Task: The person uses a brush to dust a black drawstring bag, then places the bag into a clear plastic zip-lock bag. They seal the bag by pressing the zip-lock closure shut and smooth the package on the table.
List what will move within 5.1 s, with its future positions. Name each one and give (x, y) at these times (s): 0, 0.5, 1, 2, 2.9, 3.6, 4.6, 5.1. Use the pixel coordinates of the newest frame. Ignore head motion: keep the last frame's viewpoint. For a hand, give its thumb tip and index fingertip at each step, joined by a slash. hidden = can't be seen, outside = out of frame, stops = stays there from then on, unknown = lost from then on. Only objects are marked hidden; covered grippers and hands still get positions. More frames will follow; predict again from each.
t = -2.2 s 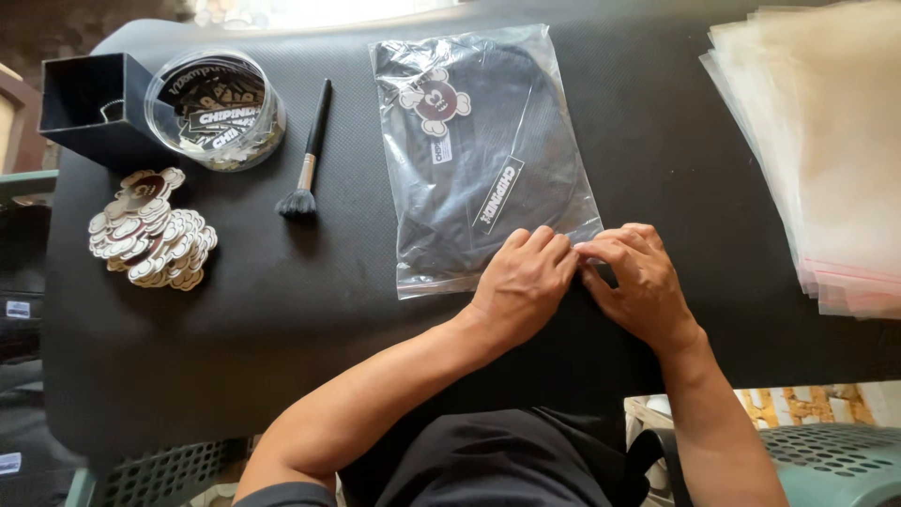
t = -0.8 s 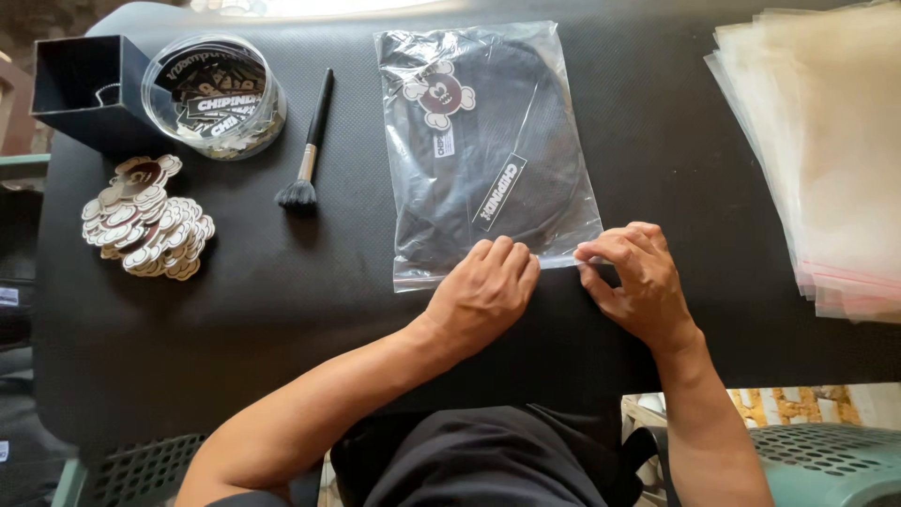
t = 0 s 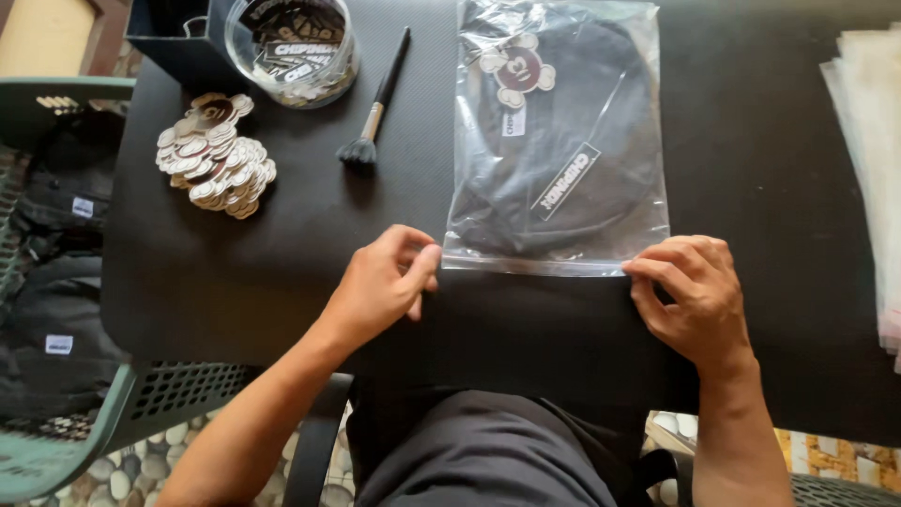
clear zip-lock bag with black pouch and stickers: (558, 138) (553, 135) (547, 137) (553, 140) (544, 148) (537, 150) stops
left hand: (438, 251)/(434, 257) (462, 253)/(458, 264) (461, 255)/(451, 268) (474, 263)/(473, 274) (474, 265)/(470, 286) (469, 272)/(473, 269) (468, 267)/(463, 273) (471, 271)/(466, 276)
right hand: (634, 267)/(628, 269) (632, 267)/(628, 270) (629, 267)/(624, 272) (626, 271)/(625, 276) (492, 270)/(491, 268) (489, 270)/(492, 269) stops

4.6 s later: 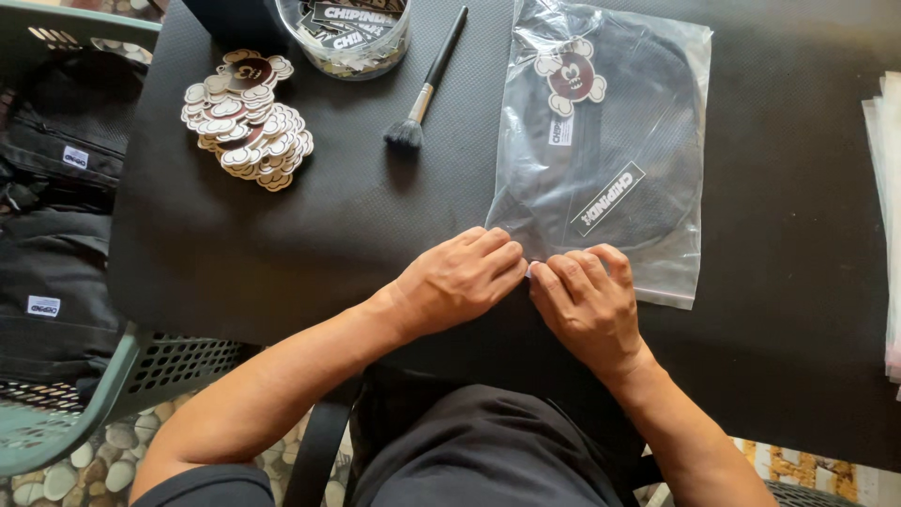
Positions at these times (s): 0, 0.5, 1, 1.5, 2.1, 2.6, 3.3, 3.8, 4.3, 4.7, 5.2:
left hand: (520, 268)/(510, 272) (520, 272)/(511, 276) (523, 268)/(512, 273) (521, 267)/(513, 272) (530, 264)/(521, 269) (531, 267)/(526, 269) (542, 268)/(531, 272) (539, 264)/(530, 269) (537, 265)/(528, 270) (535, 267)/(528, 271) (543, 268)/(538, 267)
right hand: (532, 269)/(537, 268) (530, 269)/(537, 269) (531, 268)/(538, 266) (544, 270)/(551, 269) (557, 273)/(559, 268) (557, 269)/(560, 267) (564, 270)/(566, 271) (572, 273)/(576, 270) stops

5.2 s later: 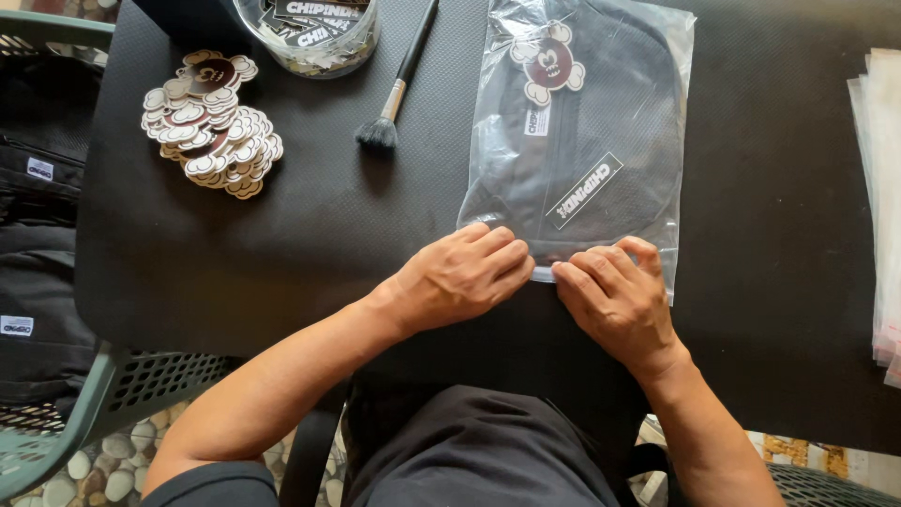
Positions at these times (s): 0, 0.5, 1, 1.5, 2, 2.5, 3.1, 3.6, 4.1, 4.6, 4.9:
clear zip-lock bag with black pouch and stickers: (579, 142) (580, 140) (580, 139) (579, 140) (581, 140) (579, 139) (579, 139) (597, 97) (606, 98) stops
left hand: (523, 269)/(520, 267) (534, 269)/(526, 273) (534, 268)/(524, 270) (532, 270)/(522, 272) (532, 269)/(523, 271) (531, 268)/(523, 271) (531, 263)/(520, 269) (544, 222)/(535, 229) (527, 224)/(523, 230) (508, 223)/(501, 228) (501, 231)/(501, 237)
right hand: (555, 270)/(557, 270) (566, 270)/(563, 268) (574, 270)/(576, 269) (575, 271)/(574, 270) (573, 271)/(574, 272) (573, 272)/(574, 275) (587, 269)/(575, 270) (603, 226)/(592, 225) (639, 235)/(629, 239) (640, 248)/(628, 243) (643, 251)/(622, 245)

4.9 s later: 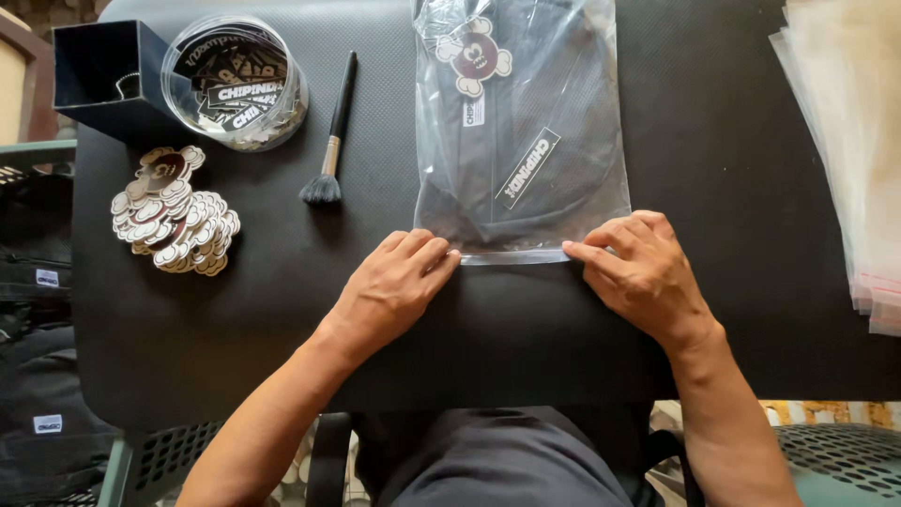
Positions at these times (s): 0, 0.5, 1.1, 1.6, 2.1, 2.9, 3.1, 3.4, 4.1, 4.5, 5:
left hand: (444, 261)/(448, 265) (489, 265)/(495, 260) (504, 265)/(500, 264) (522, 270)/(517, 254) (536, 275)/(519, 264) (532, 272)/(521, 261) (532, 273)/(523, 258) (531, 272)/(524, 256) (531, 275)/(520, 267) (534, 275)/(520, 273) (529, 278)/(533, 247)
right hand: (591, 249)/(568, 249) (589, 256)/(571, 255) (589, 259)/(569, 256) (587, 261)/(567, 259) (587, 261)/(565, 258) (569, 264)/(555, 245) (565, 262)/(556, 254) (558, 269)/(555, 259) (558, 273)/(549, 257) (551, 274)/(545, 257) (542, 281)/(540, 253)

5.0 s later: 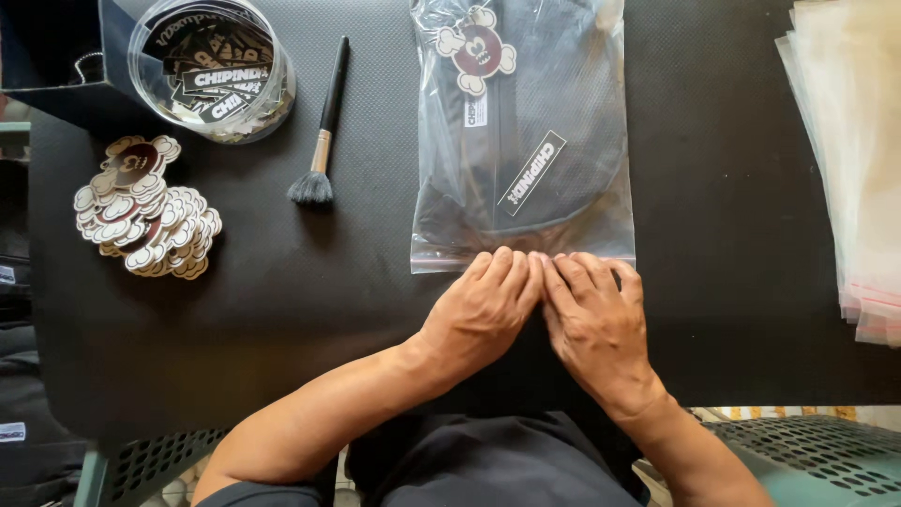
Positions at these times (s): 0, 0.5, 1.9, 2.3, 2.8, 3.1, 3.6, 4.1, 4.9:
clear zip-lock bag with black pouch and stickers: (522, 124) (521, 123) (518, 124) (517, 125) (517, 125) (517, 125) (515, 128) (507, 132) (473, 202)
left hand: (529, 288)/(534, 256) (557, 303)/(527, 259) (520, 320)/(495, 266) (501, 309)/(489, 257) (422, 286)/(414, 238) (392, 273)/(407, 238) (416, 252)/(430, 253) (410, 266)/(379, 238) (385, 226)/(377, 186)
right hand: (542, 290)/(541, 261) (538, 290)/(534, 258) (527, 300)/(541, 260) (578, 290)/(588, 255) (609, 285)/(615, 256) (640, 281)/(648, 244) (557, 296)/(589, 249) (551, 268)/(547, 266) (654, 163)/(691, 126)

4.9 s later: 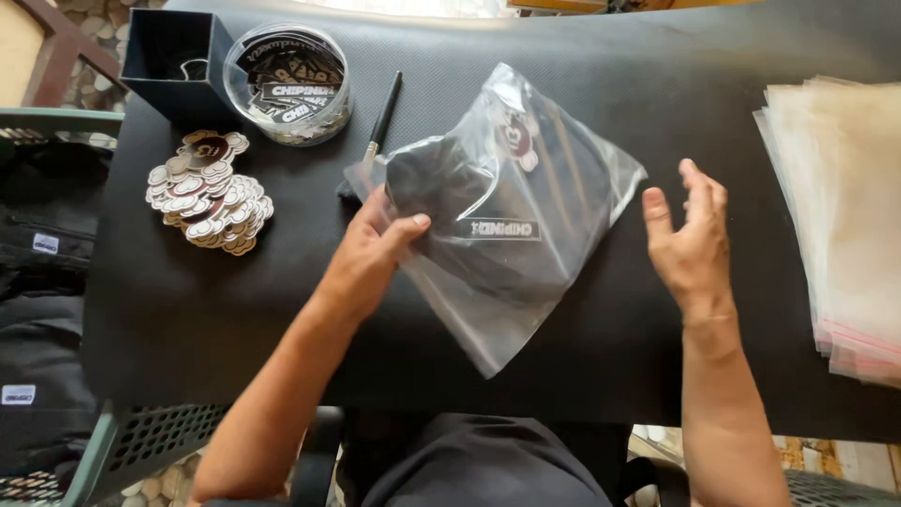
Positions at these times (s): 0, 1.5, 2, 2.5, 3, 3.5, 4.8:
clear zip-lock bag with black pouch and stickers: (500, 208) (528, 257) stops
left hand: (426, 216)/(423, 184) (562, 118)/(562, 110) (483, 122)/(475, 120) (490, 113)/(476, 112) (523, 120)/(508, 121) (522, 112)/(510, 119) (523, 117)/(516, 119)
right hand: (654, 192)/(685, 166) (638, 150)/(628, 147) (614, 115)/(618, 104) (593, 126)/(591, 121) (592, 123)/(590, 114) (565, 115)/(562, 115) (566, 128)/(564, 103)

